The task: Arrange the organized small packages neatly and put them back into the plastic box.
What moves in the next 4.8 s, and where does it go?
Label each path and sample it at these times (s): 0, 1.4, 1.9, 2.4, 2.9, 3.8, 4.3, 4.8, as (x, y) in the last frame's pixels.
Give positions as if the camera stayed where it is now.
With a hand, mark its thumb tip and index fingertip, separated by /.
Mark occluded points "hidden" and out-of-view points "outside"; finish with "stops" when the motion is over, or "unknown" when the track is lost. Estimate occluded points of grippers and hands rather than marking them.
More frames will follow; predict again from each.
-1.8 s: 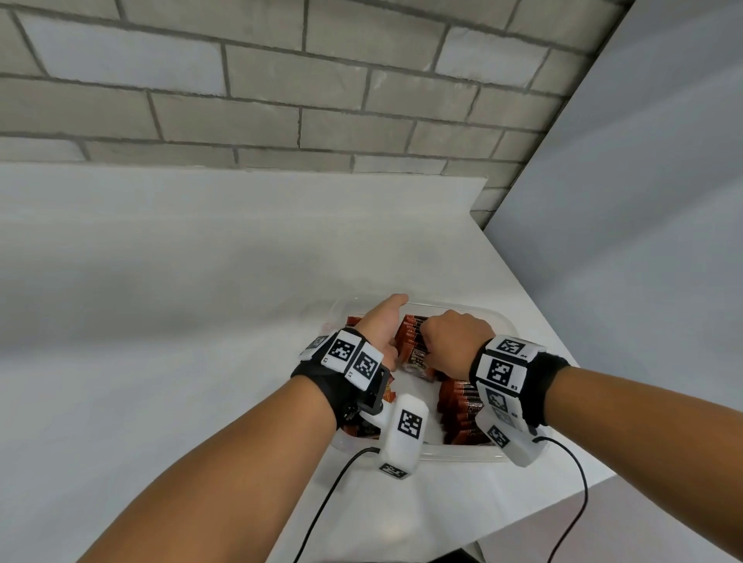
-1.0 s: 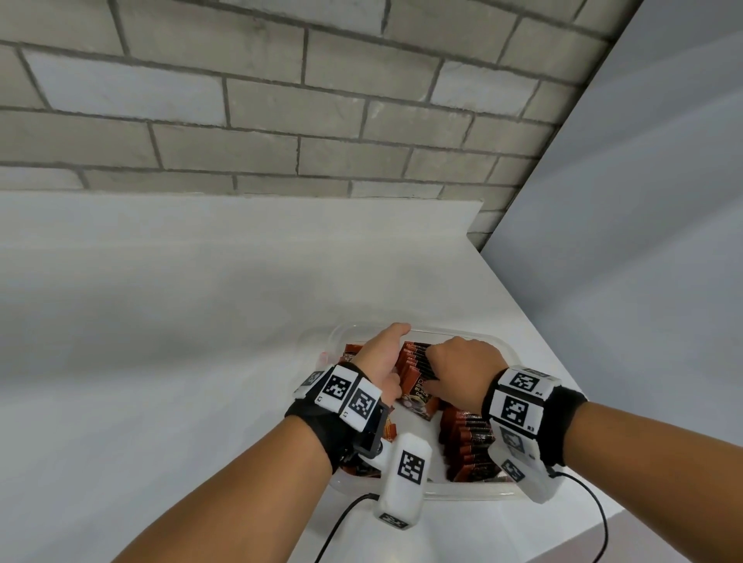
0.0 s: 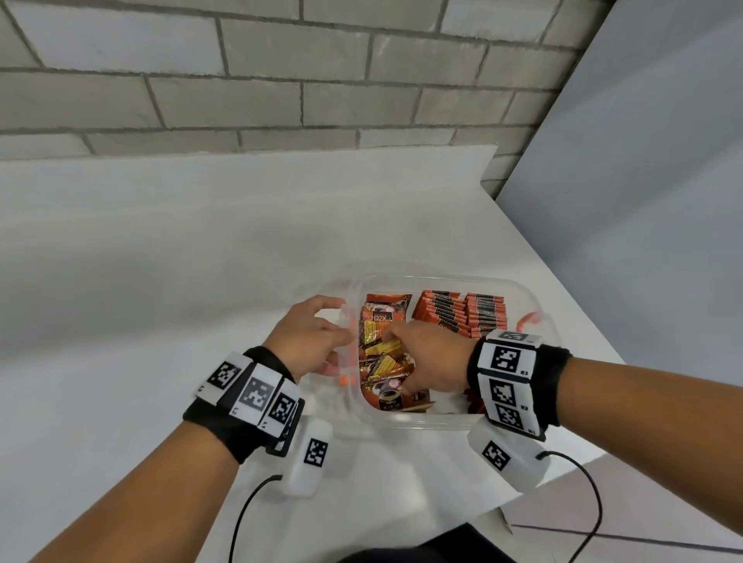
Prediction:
bunch of orange coffee sachets: (388, 377) (443, 317) (488, 329) (492, 312) (487, 317) (484, 308) (489, 309) (498, 321)
left hand: (353, 334)/(347, 305) (429, 280)/(413, 262) (494, 336)/(511, 322) (491, 312)/(503, 305) (481, 307)/(474, 309) (480, 297)/(473, 295) (464, 293)/(469, 297) (492, 300)/(485, 299)
right hand: (400, 393)/(380, 338) (454, 318)/(443, 305) (493, 322)/(480, 296) (514, 312)/(509, 286) (527, 324)/(520, 298) (528, 324)/(518, 298) (534, 326)/(532, 299) (523, 341)/(515, 314)

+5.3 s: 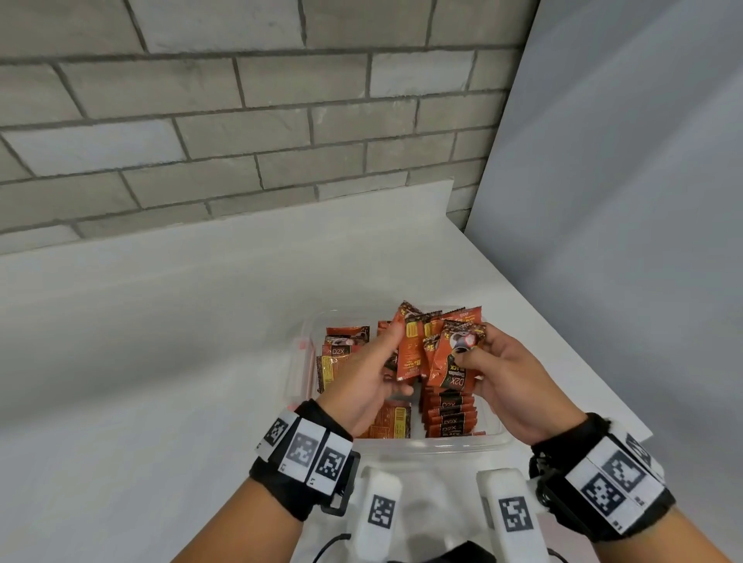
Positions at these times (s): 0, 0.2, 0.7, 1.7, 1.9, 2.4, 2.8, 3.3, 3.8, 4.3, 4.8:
bunch of orange coffee sachets: (434, 347) (428, 344) (412, 351) (406, 356) (405, 357) (387, 362) (355, 340) (329, 335) (317, 334) (316, 342) (315, 342)
orange coffee sachet: hidden hidden hidden hidden hidden hidden hidden (385, 308) (354, 339) (391, 364) (393, 373)
left hand: (402, 327)/(425, 327) (399, 327)/(425, 327) (432, 347)/(441, 326) (412, 313)/(439, 319) (414, 316)/(441, 319) (406, 347)/(417, 337) (373, 334)/(383, 308) (348, 326)/(357, 289) (347, 353)/(353, 307) (326, 325)/(339, 307) (325, 323)/(337, 306)
right hand: (452, 354)/(441, 332) (446, 348)/(432, 328) (413, 357)/(398, 332) (382, 398)/(397, 282) (380, 401)/(390, 288) (369, 400)/(370, 299) (370, 338)/(389, 296) (398, 307)/(392, 296) (373, 329)/(369, 308) (405, 357)/(404, 351) (406, 366)/(398, 360)

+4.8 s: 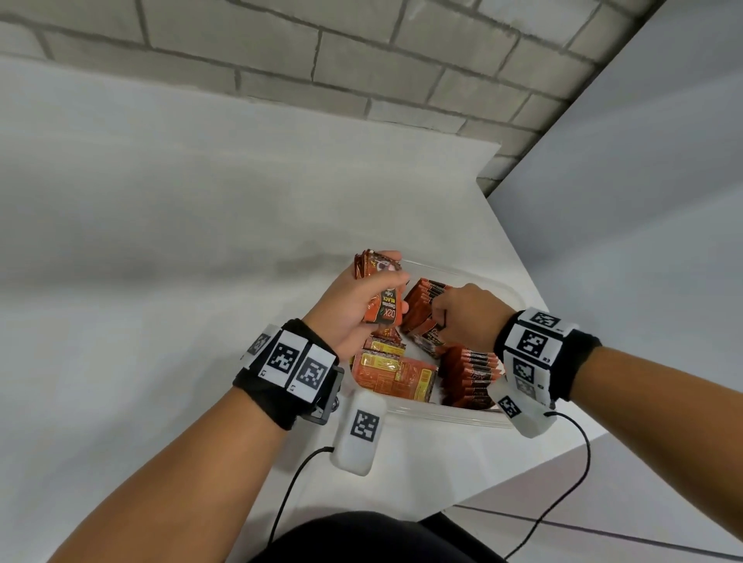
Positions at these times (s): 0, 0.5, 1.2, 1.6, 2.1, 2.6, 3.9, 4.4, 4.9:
orange coffee sachet: (428, 335) (424, 335) (450, 340) (450, 340) (450, 340) hidden hidden hidden hidden
orange coffee sachet: hidden hidden (409, 306) (431, 285) (431, 293) (439, 332) (425, 340) (425, 348) hidden
orange sachet with yellow label: (413, 380) (413, 380) (413, 380) (413, 380) (413, 380) (413, 380) (413, 380) (413, 380) (387, 376)
left hand: (408, 274)/(407, 255) (406, 272)/(406, 256) (416, 301)/(419, 267) (427, 277)/(425, 274) (412, 293)/(420, 271) (406, 281)/(407, 265) stops
right hand: (443, 331)/(439, 324) (436, 326)/(435, 315) (421, 299)/(419, 265) (426, 282)/(424, 254) (419, 302)/(423, 290) (444, 334)/(453, 320) (436, 335)/(445, 321) unknown

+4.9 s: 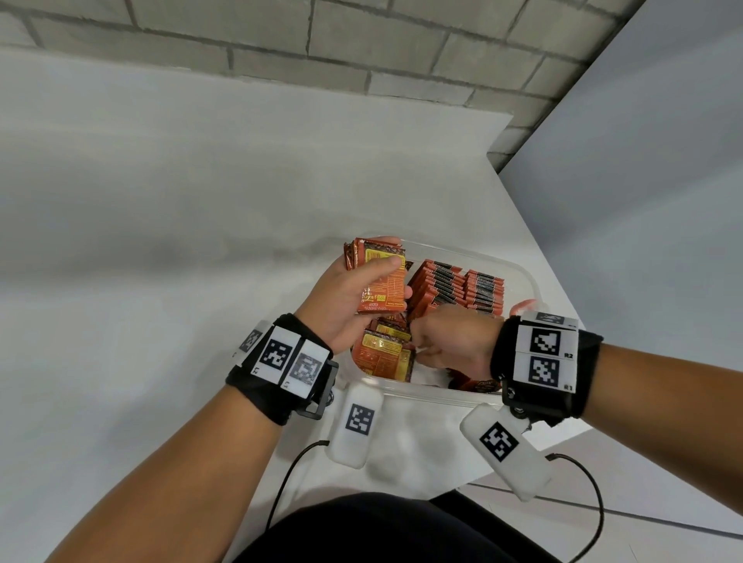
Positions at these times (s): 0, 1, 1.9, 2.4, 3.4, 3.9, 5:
bunch of orange coffee sachets: (380, 276) (378, 277) (378, 277) (409, 285) (402, 268) (392, 267) (393, 268)
orange coffee sachet: hidden hidden hidden (463, 307) (458, 323) (438, 324) (446, 334)
left hand: (401, 259)/(406, 251) (400, 259)/(405, 252) (392, 255)/(403, 259) (459, 288)/(463, 270) (432, 263)/(424, 262) (418, 257)/(413, 254) (407, 257)/(417, 259)
right hand: (408, 341)/(401, 330) (408, 357)/(388, 345) (427, 321)/(415, 314) (454, 293)/(452, 259) (461, 330)/(464, 317) (452, 326)/(448, 320) (458, 299)/(459, 293)

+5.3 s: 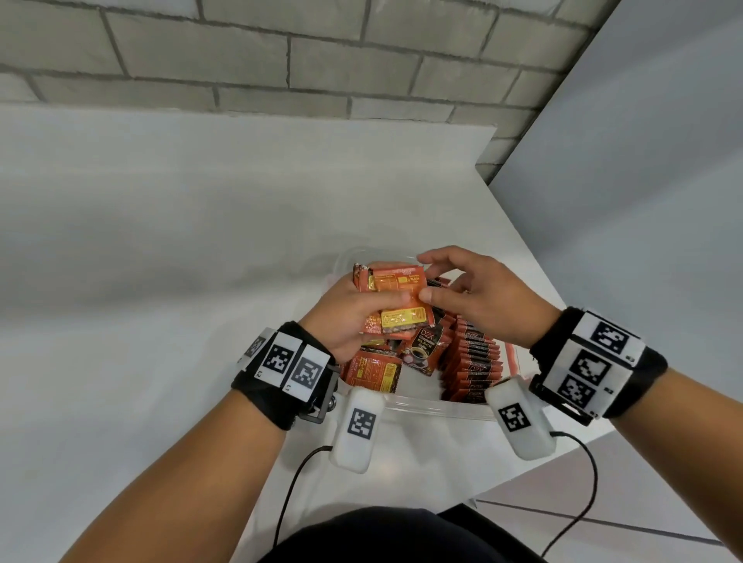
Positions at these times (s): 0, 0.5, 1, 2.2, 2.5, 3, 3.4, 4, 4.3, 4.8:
bunch of orange coffee sachets: (378, 301) (371, 289) (368, 292) (371, 291) (371, 290) (372, 291) (372, 291) (378, 296) (369, 295) (366, 288)
orange coffee sachet: (401, 298) (401, 293) (416, 297) (417, 341) (417, 334) (417, 335) (417, 334) (427, 340) stops
left hand: (417, 297)/(424, 276) (401, 288)/(408, 268) (409, 295)/(410, 266) (390, 269)/(393, 256) (389, 269)/(393, 257) (388, 269)/(393, 256) (388, 268)/(395, 258) (390, 282)/(399, 257) (409, 286)/(412, 269) (394, 295)/(400, 260)
right hand: (419, 290)/(415, 258) (406, 333)/(407, 307) (428, 285)/(407, 265) (429, 349)/(439, 340) (431, 332)/(440, 327) (426, 339)/(438, 323) (427, 337)/(442, 320) (423, 288)/(441, 279) (408, 294)/(410, 274) (414, 288)/(410, 254)

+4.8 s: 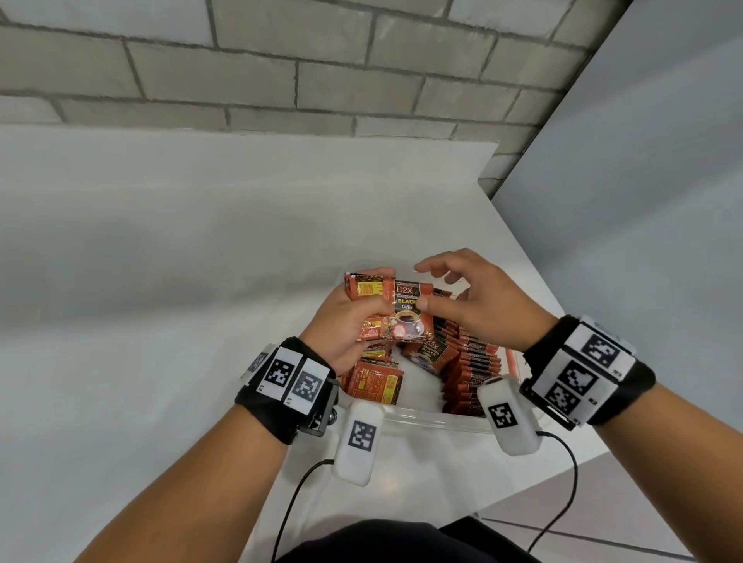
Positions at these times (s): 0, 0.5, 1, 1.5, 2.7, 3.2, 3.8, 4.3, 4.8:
orange coffee sachet: (407, 310) (430, 344) (423, 352) (424, 353) (432, 359) hidden hidden hidden hidden
orange coffee sachet: hidden hidden hidden hidden (409, 314) (436, 342) (419, 354) (420, 354) (428, 362)
left hand: (395, 308)/(401, 273) (392, 285)/(389, 266) (395, 288)/(392, 270) (394, 287)/(391, 270) (397, 309)/(406, 281) (395, 287)/(396, 275) (391, 287)/(395, 274) (389, 286)/(396, 273) (399, 299)/(404, 283)
right hand: (414, 302)/(410, 268) (444, 341)/(445, 334) (437, 350)/(450, 346) (444, 342)/(443, 342) (419, 299)/(418, 267) (449, 323)/(451, 323) (433, 356)/(436, 354) (440, 353)/(447, 351) (415, 288)/(419, 275)

